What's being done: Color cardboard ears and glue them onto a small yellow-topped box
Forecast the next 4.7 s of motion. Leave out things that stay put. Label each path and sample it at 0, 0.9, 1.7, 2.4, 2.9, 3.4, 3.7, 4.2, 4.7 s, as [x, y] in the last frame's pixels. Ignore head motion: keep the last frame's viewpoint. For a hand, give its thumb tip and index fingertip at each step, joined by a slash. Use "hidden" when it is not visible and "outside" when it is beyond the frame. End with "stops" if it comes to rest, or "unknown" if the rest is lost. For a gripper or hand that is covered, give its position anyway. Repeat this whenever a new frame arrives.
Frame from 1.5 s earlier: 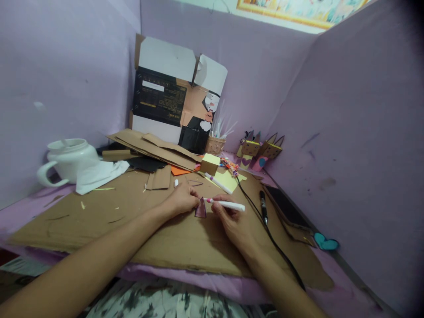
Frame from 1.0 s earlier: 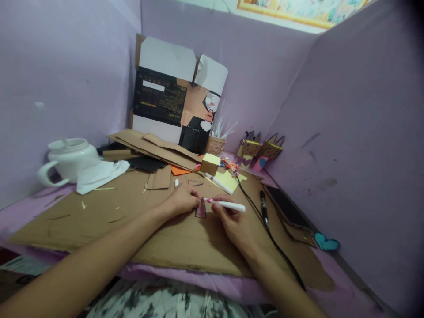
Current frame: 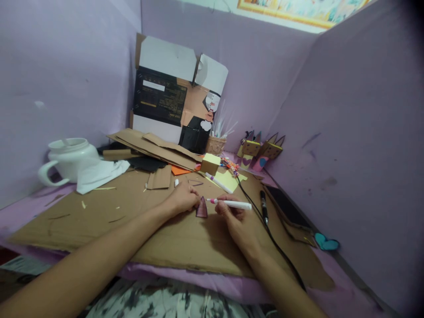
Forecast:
white marker with pink tip: [231, 204] [226, 205] [227, 207] [224, 208] [225, 207] [225, 207] [223, 211] [223, 209] [226, 206]
right hand: [218, 202]/[217, 201] [215, 205]/[213, 204] [214, 206]/[214, 209] [212, 208]/[210, 209] [213, 206]/[211, 207] [213, 207]/[210, 205] [210, 211]/[207, 211] [211, 209]/[209, 208] [215, 205]/[213, 204]

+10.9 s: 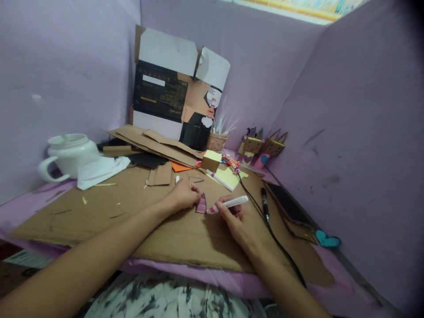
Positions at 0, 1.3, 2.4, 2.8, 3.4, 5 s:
white marker with pink tip: [230, 204] [232, 201] [232, 179] [235, 179] [235, 177] [247, 176]
triangular cardboard ear: [201, 205] [202, 204] [210, 193] [211, 190] [208, 189] [200, 195]
left hand: [198, 200]/[202, 203] [199, 199]/[203, 200] [205, 189]/[204, 193] [204, 196]/[205, 196] [198, 192]/[198, 193] [196, 181]/[195, 181]
right hand: [217, 202]/[215, 208] [221, 199]/[218, 197] [219, 184]/[220, 176] [221, 182]/[224, 174] [226, 175]/[225, 172] [238, 170]/[234, 167]

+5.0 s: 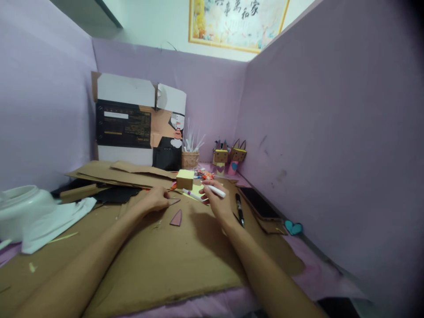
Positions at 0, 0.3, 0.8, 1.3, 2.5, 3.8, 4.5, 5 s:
white marker with pink tip: [214, 190] [215, 190] [214, 191] [206, 199] [225, 200] [211, 213] stops
triangular cardboard ear: [173, 201] [172, 189] [182, 201] [189, 213] [186, 218] stops
left hand: [172, 205]/[171, 206] [174, 194]/[171, 196] [183, 204]/[179, 204] [189, 215]/[184, 215] [184, 226]/[181, 232] stops
right hand: [205, 187]/[202, 184] [205, 186]/[203, 183] [204, 187]/[203, 184] [195, 205]/[194, 196] [214, 195]/[209, 195] [200, 211]/[198, 214] [200, 209]/[199, 211] [201, 214]/[200, 211]

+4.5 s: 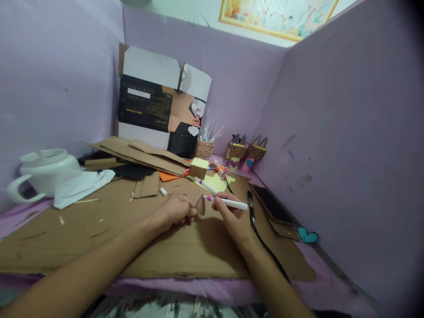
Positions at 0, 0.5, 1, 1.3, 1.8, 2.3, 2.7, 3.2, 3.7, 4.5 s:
right hand: [215, 198]/[212, 200] [214, 203]/[213, 200] [215, 206]/[212, 202] [213, 210]/[209, 207] [217, 208]/[213, 206] [216, 209]/[212, 207] [214, 207]/[211, 206] [214, 208]/[211, 207] [216, 206]/[214, 205] [217, 203]/[215, 203]

